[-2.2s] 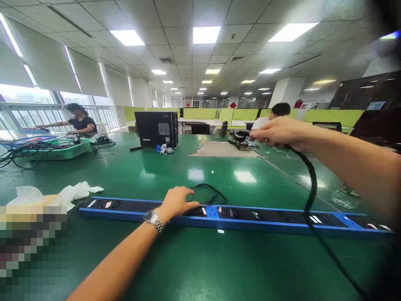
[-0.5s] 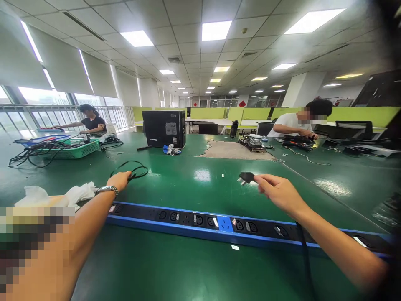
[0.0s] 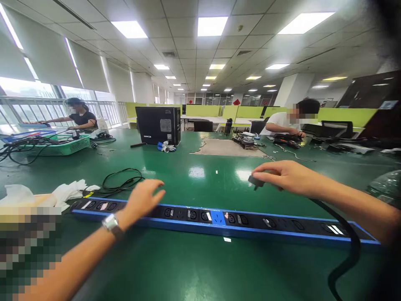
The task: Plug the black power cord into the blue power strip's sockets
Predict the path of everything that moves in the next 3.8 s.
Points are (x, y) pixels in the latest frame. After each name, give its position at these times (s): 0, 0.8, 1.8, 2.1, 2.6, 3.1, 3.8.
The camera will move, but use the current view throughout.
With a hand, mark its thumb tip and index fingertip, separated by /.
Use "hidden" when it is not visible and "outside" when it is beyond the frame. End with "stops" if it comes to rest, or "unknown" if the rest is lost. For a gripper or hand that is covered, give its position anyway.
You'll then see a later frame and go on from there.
thick black power cord with plug: (301, 252) (323, 287) (311, 267) (312, 266) (324, 274) (360, 281) (278, 275)
left hand: (162, 193)/(162, 186) (198, 232)/(196, 210) stops

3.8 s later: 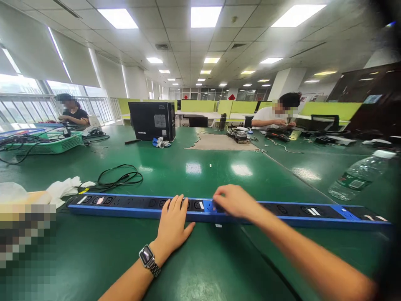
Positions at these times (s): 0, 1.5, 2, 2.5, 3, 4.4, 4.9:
thick black power cord with plug: (260, 253) (180, 250) (178, 249) (221, 246) (243, 248) (239, 243) (256, 243)
left hand: (192, 223)/(189, 202) (173, 205)/(176, 197) (173, 207)/(181, 201) (210, 208)/(219, 204) (221, 206)/(227, 187) (196, 220)/(186, 201) (197, 220)/(187, 202)
right hand: (221, 196)/(218, 201) (245, 207)/(242, 202) (245, 208)/(242, 202) (246, 208)/(242, 201) (242, 193)/(237, 192) (209, 203)/(207, 209) (219, 191)/(219, 197)

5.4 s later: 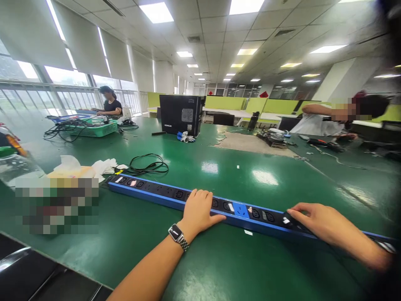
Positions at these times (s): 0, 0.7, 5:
thick black power cord with plug: (326, 249) (284, 251) (324, 253)
right hand: (287, 210)/(290, 216) (246, 200)/(246, 206) (279, 207)/(281, 213)

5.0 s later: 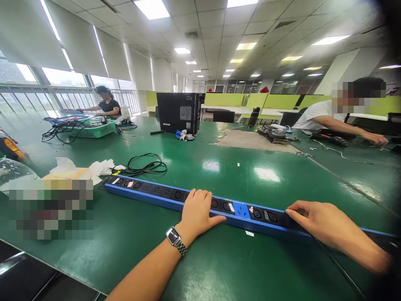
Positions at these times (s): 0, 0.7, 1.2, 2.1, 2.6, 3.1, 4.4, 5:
thick black power cord with plug: (331, 256) (284, 257) (304, 260) (343, 265) (285, 255) hidden (362, 275) (292, 260)
left hand: (226, 219)/(213, 196) (226, 220)/(214, 196) (226, 219)/(215, 196) (226, 219)/(214, 196) (227, 219)/(215, 196) (226, 218)/(214, 196) (231, 224)/(221, 200) (231, 224)/(221, 200)
right hand: (282, 207)/(284, 213) (245, 200)/(243, 206) unknown

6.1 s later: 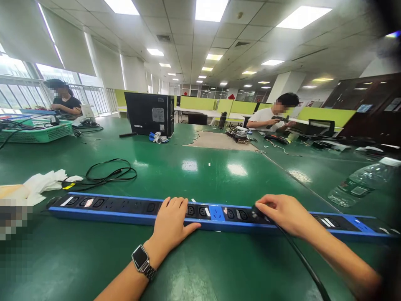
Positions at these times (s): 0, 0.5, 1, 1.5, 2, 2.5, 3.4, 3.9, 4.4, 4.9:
thick black power cord with plug: (300, 254) (291, 251) (249, 262) (319, 273) (376, 289) (230, 263) (158, 257) (136, 263) (158, 252) (195, 252)
left hand: (199, 226)/(190, 204) (199, 226)/(191, 204) (199, 225)/(190, 204) (192, 223)/(185, 202) (189, 221)/(181, 201) (210, 212)/(213, 193) (168, 202)/(166, 198) (169, 208)/(172, 196) (170, 210)/(175, 200) (210, 211)/(210, 203)
right hand: (251, 204)/(252, 213) (253, 206)/(254, 213) (221, 205)/(219, 211) (263, 200)/(258, 204) (300, 215)/(303, 221) (257, 204)/(240, 200) outside/(298, 300) unknown

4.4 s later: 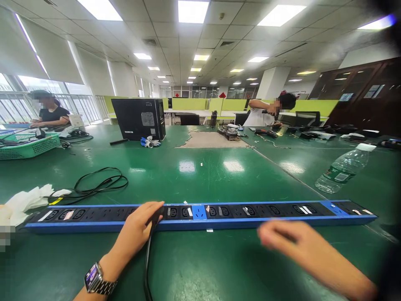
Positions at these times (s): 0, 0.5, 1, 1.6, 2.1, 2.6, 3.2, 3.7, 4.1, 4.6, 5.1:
thick black power cord with plug: (148, 258) (186, 252) (235, 255) (255, 253) (251, 246) (252, 240) (256, 248) (153, 251) (135, 260) (172, 255) (200, 256)
left hand: (159, 214)/(164, 203) (200, 210)/(200, 202) (238, 212)/(236, 207) (239, 210)/(242, 205) (239, 211)/(237, 211) (239, 219)/(240, 200) (242, 228)/(234, 200) (171, 180)/(170, 175) (161, 211)/(162, 201) (188, 207)/(187, 197) (202, 211)/(203, 206)

